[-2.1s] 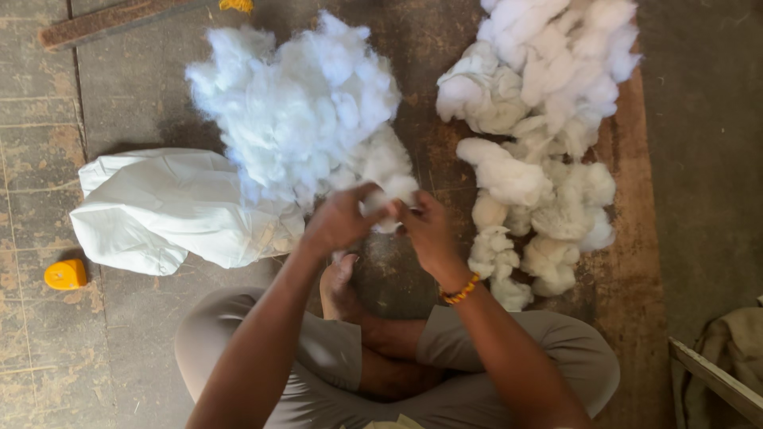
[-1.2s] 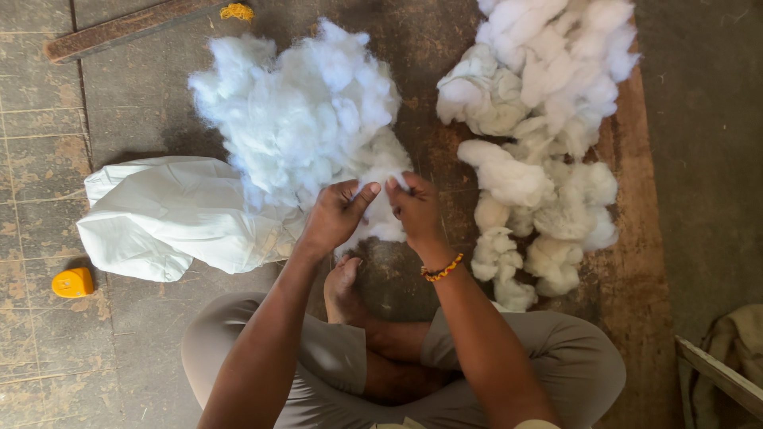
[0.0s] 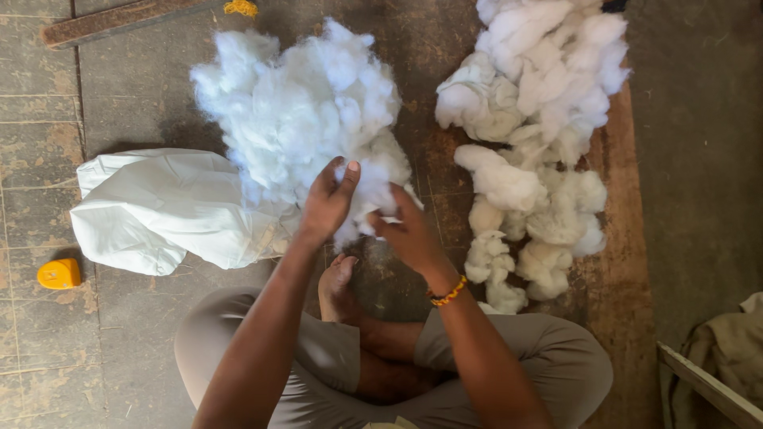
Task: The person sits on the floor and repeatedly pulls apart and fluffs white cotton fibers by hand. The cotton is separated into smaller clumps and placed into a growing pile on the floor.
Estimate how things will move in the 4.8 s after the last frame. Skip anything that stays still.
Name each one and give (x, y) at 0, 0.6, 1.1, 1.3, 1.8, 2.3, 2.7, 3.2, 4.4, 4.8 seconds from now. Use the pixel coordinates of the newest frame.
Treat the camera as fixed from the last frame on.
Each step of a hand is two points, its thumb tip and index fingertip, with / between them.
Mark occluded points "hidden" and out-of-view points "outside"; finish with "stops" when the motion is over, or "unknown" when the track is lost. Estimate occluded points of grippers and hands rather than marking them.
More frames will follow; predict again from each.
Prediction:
small fluffy cotton clump: (372, 191) (348, 205) (361, 193) (355, 187) (395, 171) (392, 175) (408, 170) (408, 170) (389, 171) (375, 170)
left hand: (351, 167)/(340, 165) (303, 139)/(319, 155) (301, 142)/(313, 148) (320, 156)/(333, 168) (373, 193)/(367, 181) (358, 195)/(358, 184) (355, 190)/(352, 183) (352, 184)/(352, 182) (355, 185)/(347, 192) (368, 207)/(357, 186)
right hand: (372, 219)/(377, 192) (351, 236)/(349, 224) (372, 214)/(373, 196) (351, 204)/(350, 198) (390, 182)/(389, 176) (388, 188)/(388, 190) (403, 177)/(402, 176) (403, 176)/(401, 169) (384, 182)/(384, 177) (367, 188)/(368, 173)

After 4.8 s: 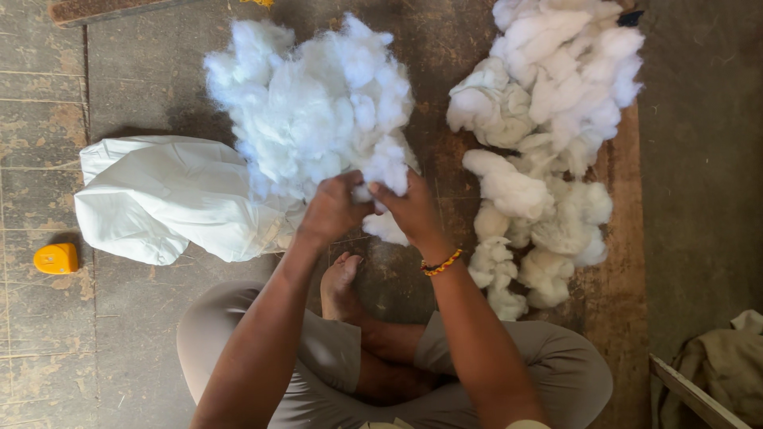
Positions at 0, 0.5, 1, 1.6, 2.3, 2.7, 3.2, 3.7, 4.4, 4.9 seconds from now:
small fluffy cotton clump: (385, 168) (389, 167) (418, 146) hidden hidden hidden hidden hidden hidden hidden
long dense white cotton clump: (509, 185) (509, 185) (509, 185) (502, 176) (433, 219) (510, 196) (424, 238) (441, 217) (412, 231) (421, 207)
left hand: (377, 205)/(366, 183) (368, 180)/(356, 175) (358, 184)/(329, 141) (371, 216)/(368, 167) (419, 193)/(427, 203) (398, 193)/(392, 205) (411, 198)/(409, 194) (439, 224)/(427, 180) (326, 140)/(330, 146) (415, 200)/(403, 183)
right hand: (376, 185)/(378, 171) (375, 191)/(376, 175) (402, 169)/(422, 154) (474, 193)/(485, 162) (452, 210)/(446, 203) (540, 175)/(532, 170) (424, 225)/(428, 204) (441, 205)/(445, 200) (451, 209)/(432, 216) (426, 211)/(434, 192)

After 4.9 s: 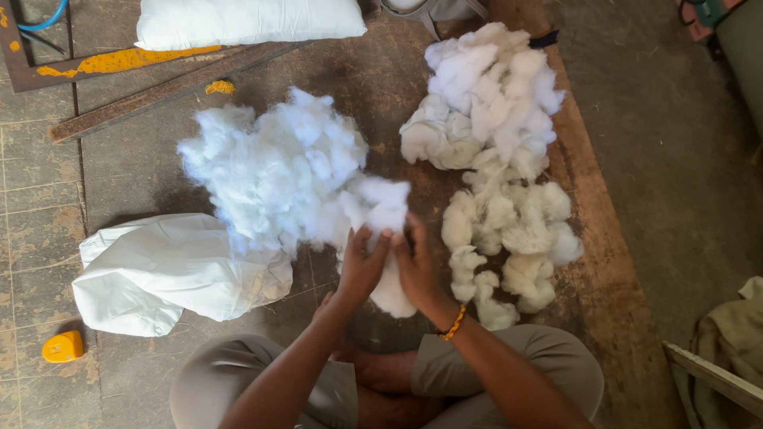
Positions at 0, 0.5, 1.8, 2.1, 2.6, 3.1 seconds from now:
long dense white cotton clump: (386, 238) (360, 249) (388, 263) (373, 239) (390, 231) (393, 255)
left hand: (387, 235)/(375, 223) (308, 204)/(310, 210) (367, 247)/(377, 234) (342, 233)/(352, 222) (364, 230)/(361, 223) (381, 243)/(383, 240)
right hand: (397, 243)/(401, 224) (407, 245)/(397, 245) (408, 241)/(406, 224) (443, 211)/(431, 210) (435, 209)/(431, 212) (415, 229)/(410, 221)

